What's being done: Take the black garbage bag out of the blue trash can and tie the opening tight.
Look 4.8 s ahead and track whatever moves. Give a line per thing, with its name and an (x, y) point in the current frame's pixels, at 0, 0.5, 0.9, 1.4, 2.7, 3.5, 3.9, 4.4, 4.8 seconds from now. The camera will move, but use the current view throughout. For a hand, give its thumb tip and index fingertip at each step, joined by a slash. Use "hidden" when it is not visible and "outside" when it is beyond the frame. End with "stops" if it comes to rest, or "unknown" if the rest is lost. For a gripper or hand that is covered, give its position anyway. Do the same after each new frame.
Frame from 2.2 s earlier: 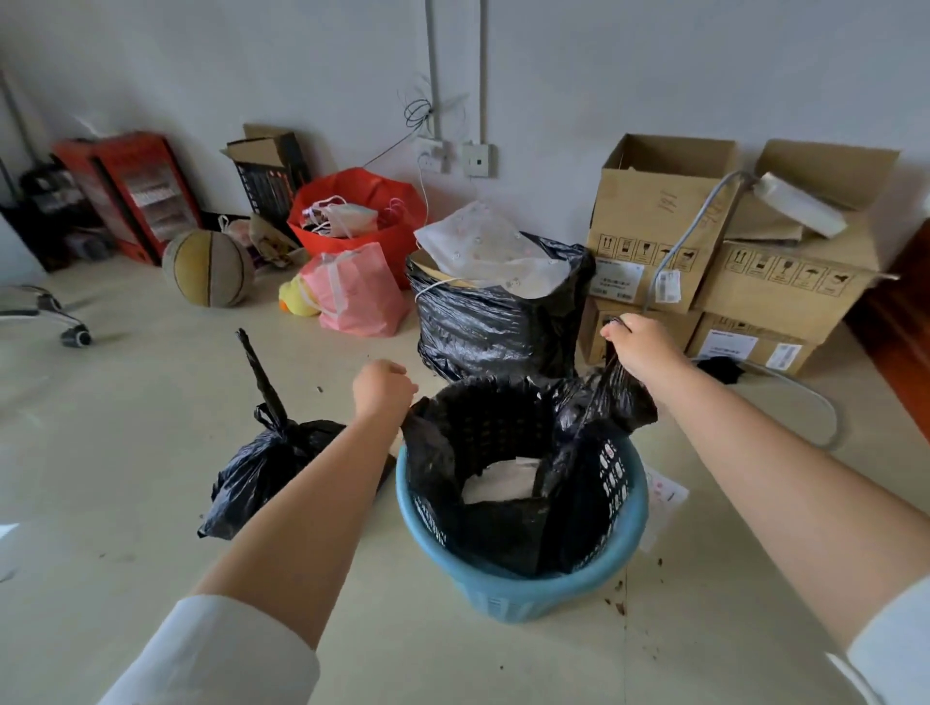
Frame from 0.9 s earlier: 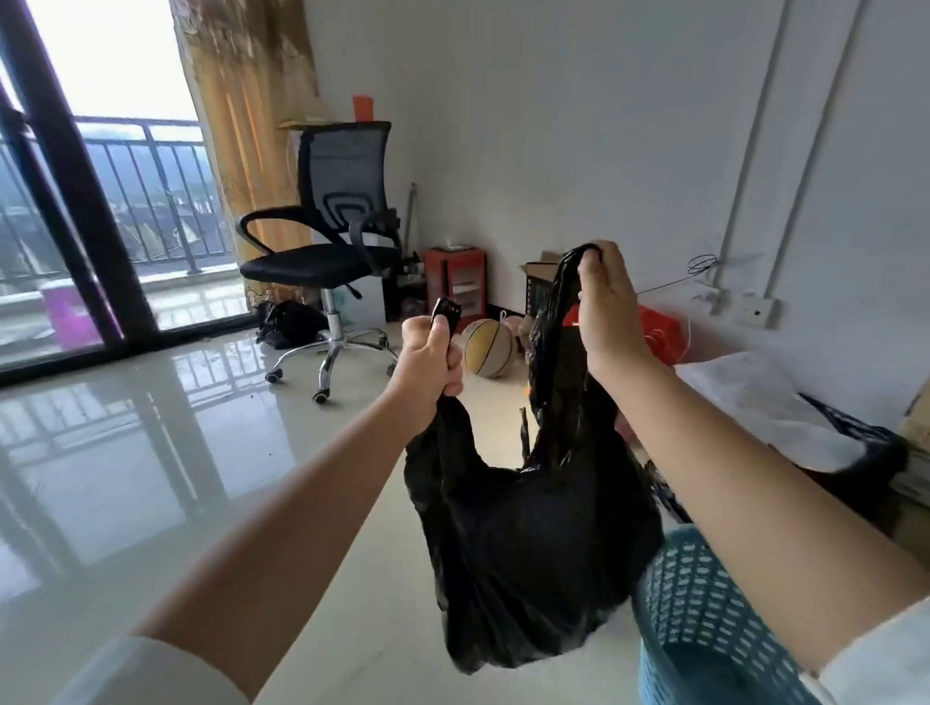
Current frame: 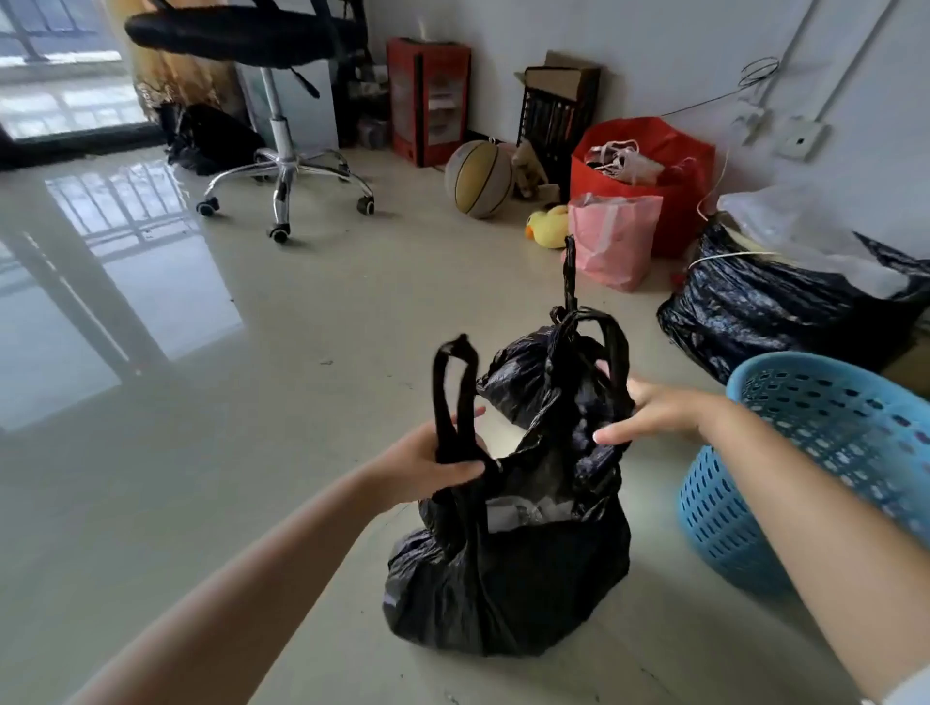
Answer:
black garbage bag with loop handles: (509, 560) (523, 545) (524, 555) (528, 554) (533, 566) (523, 575) (532, 574) (530, 549) (540, 566)
left hand: (484, 460)/(501, 440) (433, 406)/(428, 425) (415, 444)/(432, 430) (436, 453)/(442, 466) (411, 442)/(443, 462) (450, 441)/(468, 482) (496, 504)/(488, 500) (451, 456)/(462, 455) (463, 486)/(483, 479)
right hand: (586, 445)/(579, 375) (535, 395)/(519, 418) (549, 413)/(534, 433) (557, 437)/(571, 437) (505, 470)/(540, 492) (491, 490)/(494, 500) (521, 483)/(522, 493) (516, 454)/(499, 466) (532, 409)/(521, 435)

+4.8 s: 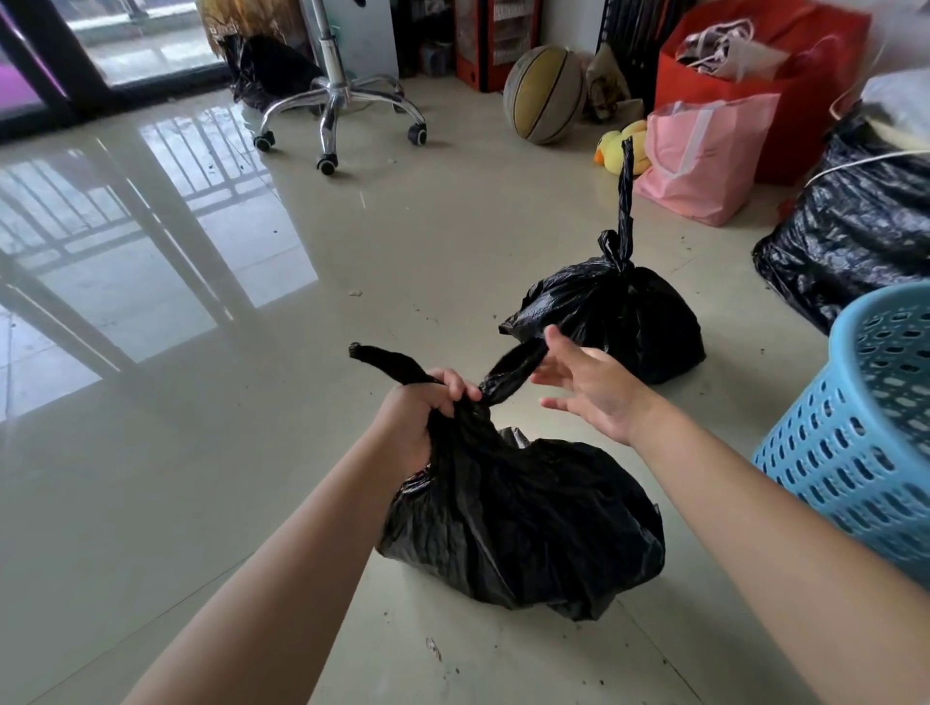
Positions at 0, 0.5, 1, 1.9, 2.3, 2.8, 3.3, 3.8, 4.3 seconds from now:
black garbage bag with loop handles: (523, 520) (519, 486) (513, 519) (527, 481) (562, 513) (558, 517) (535, 521) (552, 535) (580, 547)
left hand: (444, 418)/(453, 407) (363, 322)/(378, 375) (396, 418)/(384, 453) (411, 385)/(417, 418) (454, 402)/(463, 436) (508, 371)/(532, 391) (561, 452)/(496, 436) (528, 415)/(513, 445) (516, 434)/(531, 460)
right hand: (538, 332)/(521, 364) (598, 329)/(604, 331) (667, 395)/(662, 394) (578, 385)/(578, 380) (597, 404)/(590, 398) (596, 387)/(585, 397) (586, 402)/(591, 411) (563, 434)/(526, 384) (551, 424)/(594, 437)

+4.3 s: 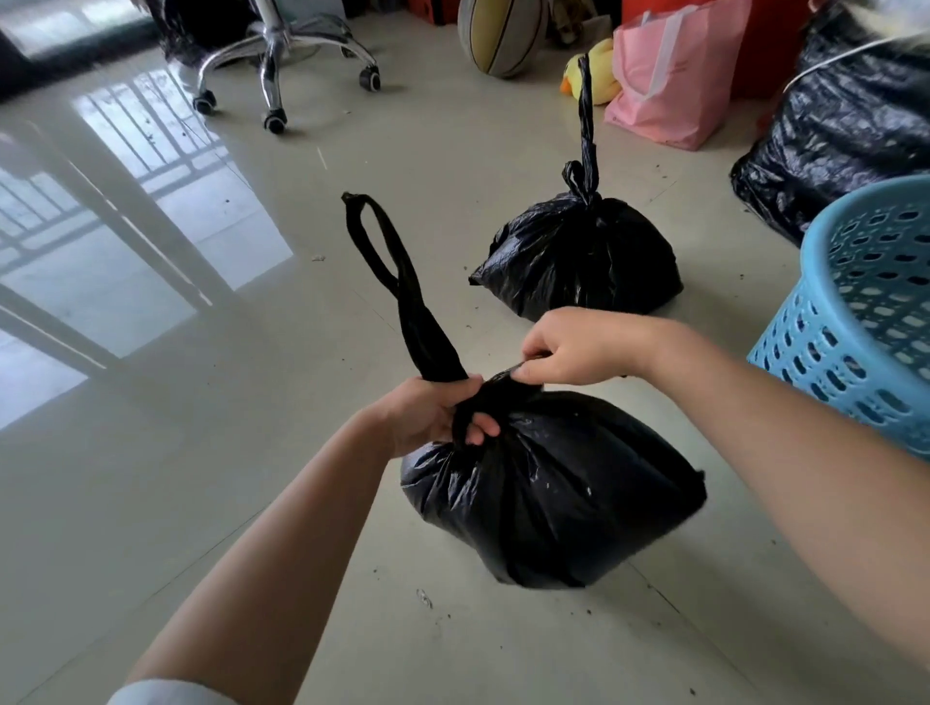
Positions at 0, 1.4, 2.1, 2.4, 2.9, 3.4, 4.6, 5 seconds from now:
black garbage bag with loop handles: (549, 487) (533, 478) (524, 513) (531, 524) (527, 529) (500, 540) (442, 373) (446, 374)
knotted black garbage bag with twisted tail: (578, 257) (578, 257) (578, 257) (578, 257) (578, 257) (578, 257) (571, 266) (573, 278)
left hand: (480, 382)/(496, 407) (441, 376)/(449, 361) (464, 419)/(471, 410) (511, 425)/(497, 436) (406, 349)/(423, 413) (409, 406)/(404, 448) (443, 173)/(437, 178) (444, 207)/(435, 203)
right hand: (512, 366)/(554, 375) (497, 389)/(489, 396) (488, 457)/(522, 468) (508, 421)/(487, 407) (516, 418)/(517, 421) (519, 470)/(525, 470) (571, 209)/(591, 192) (560, 238)/(587, 230)

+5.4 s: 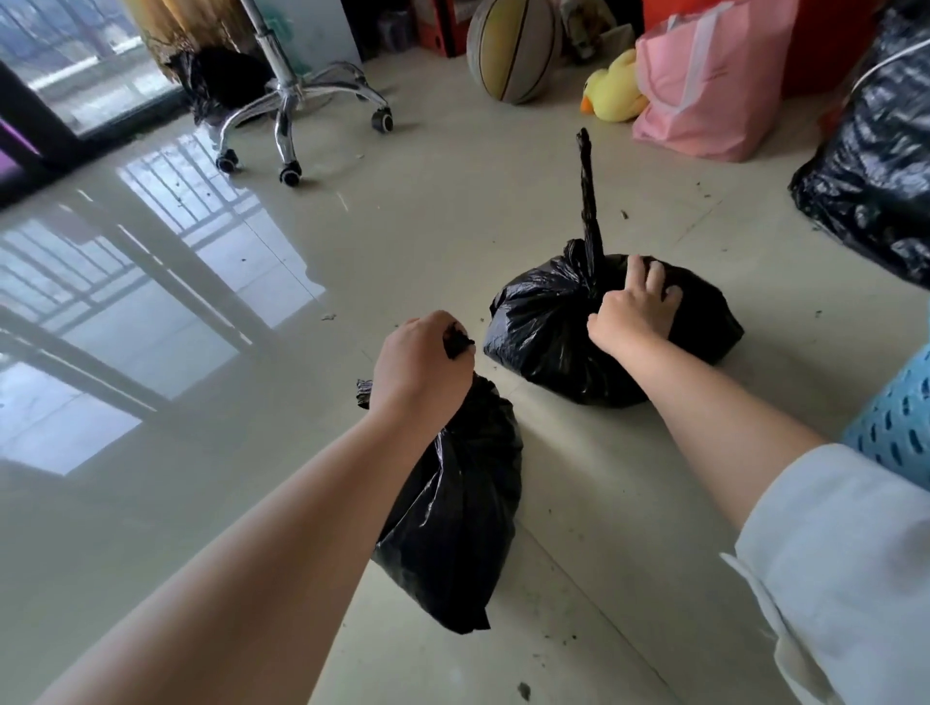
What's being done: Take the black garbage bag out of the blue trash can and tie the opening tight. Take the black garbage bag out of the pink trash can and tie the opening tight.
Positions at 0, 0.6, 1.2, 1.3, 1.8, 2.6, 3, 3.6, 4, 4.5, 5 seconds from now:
black garbage bag with loop handles: (453, 501) (451, 507) (453, 477) (450, 473) (35, 214) hidden hidden hidden hidden hidden hidden
knotted black garbage bag with twisted tail: (607, 327) (599, 371) (584, 351) (593, 325) hidden hidden hidden hidden hidden hidden hidden
left hand: (456, 334)/(454, 328) (463, 351)/(455, 340) (387, 224)/(372, 236) (349, 164)/(334, 190) unknown
right hand: (595, 317)/(614, 308) (550, 302)/(570, 330) (536, 246)/(551, 253) (523, 144)/(551, 168) unknown

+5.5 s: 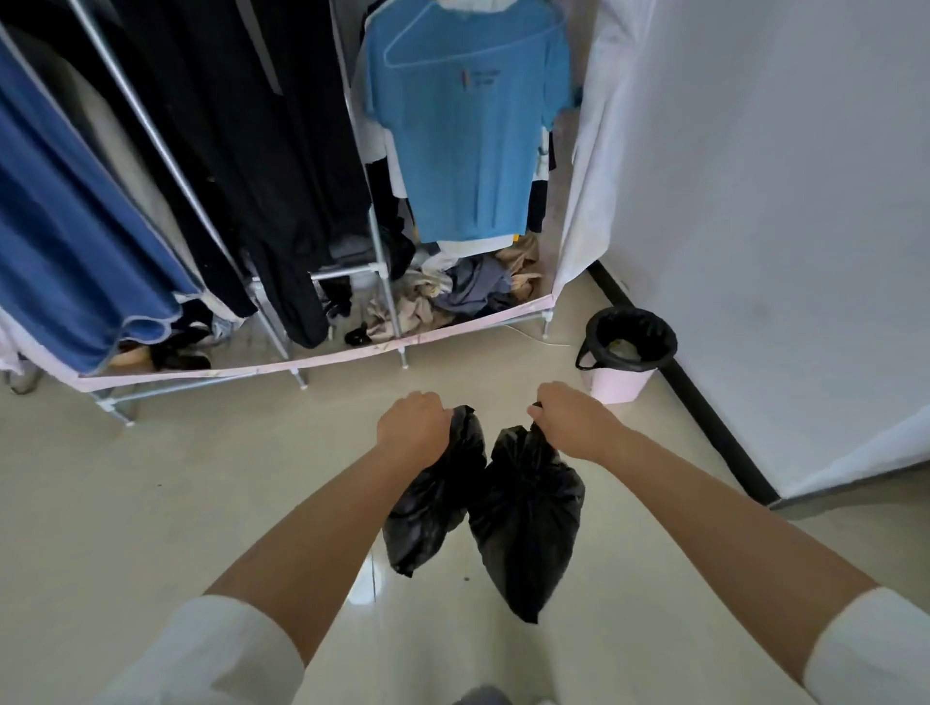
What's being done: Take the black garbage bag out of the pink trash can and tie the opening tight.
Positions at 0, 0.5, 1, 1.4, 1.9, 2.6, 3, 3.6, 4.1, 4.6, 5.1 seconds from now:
black garbage bag with loop handles: (433, 497) (488, 402) (477, 385) (469, 388) stops
knotted black garbage bag with twisted tail: (526, 520) (541, 382) (513, 373) (515, 379) (528, 383) stops
left hand: (444, 406)/(429, 410) (492, 295)/(483, 299) (492, 330)/(484, 335) (502, 340)/(492, 339) (580, 344)/(575, 339) (619, 354)/(613, 359) (625, 364)/(623, 362) (620, 348)/(615, 345) (629, 349)/(624, 354) (591, 345)/(588, 341) (594, 318)/(600, 313)
right hand: (528, 405)/(543, 413) (540, 296)/(547, 306) (521, 326)/(526, 331) (529, 333)/(533, 333) (620, 343)/(621, 344) (638, 364)/(637, 367) (638, 366)/(636, 366) (639, 348)/(642, 351) (646, 348)/(647, 351) (678, 351)/(673, 345) (683, 325)/(679, 327)

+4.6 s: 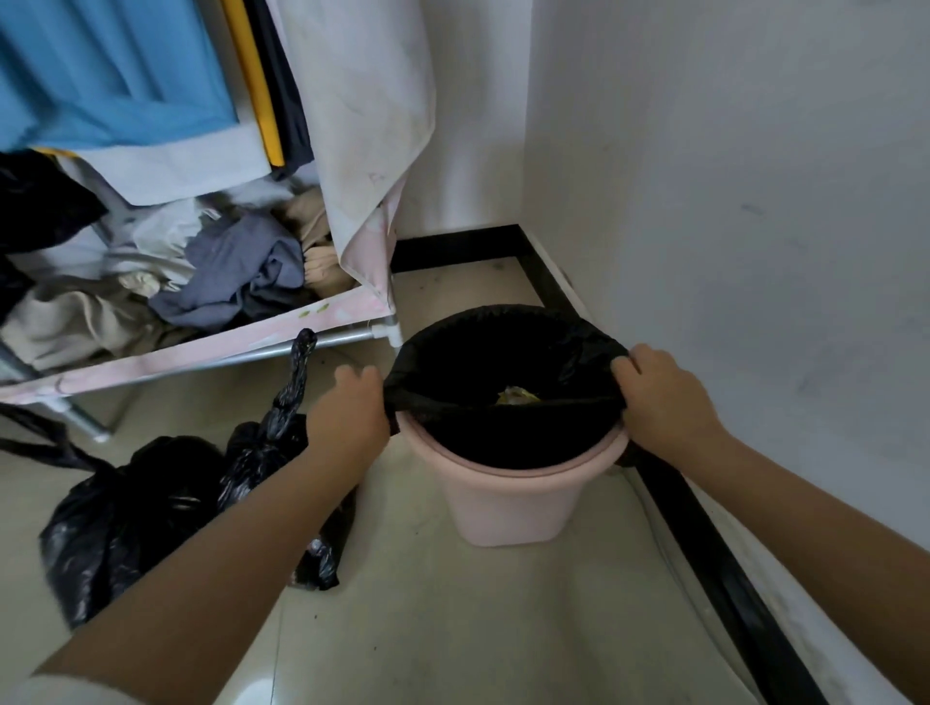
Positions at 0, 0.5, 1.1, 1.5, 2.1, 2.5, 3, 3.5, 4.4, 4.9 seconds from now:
black garbage bag holding clear plastic waste: (507, 385) (515, 383) (518, 374) (488, 314) (44, 374) outside outside outside outside outside
left hand: (370, 400)/(367, 389) (364, 316)/(385, 300) (393, 237)/(405, 250) (263, 89)/(278, 80) outside outside outside outside outside outside
right hand: (647, 422)/(628, 403) (666, 338)/(653, 345) (628, 236)/(613, 241) (473, 10)/outside outside outside outside outside outside outside

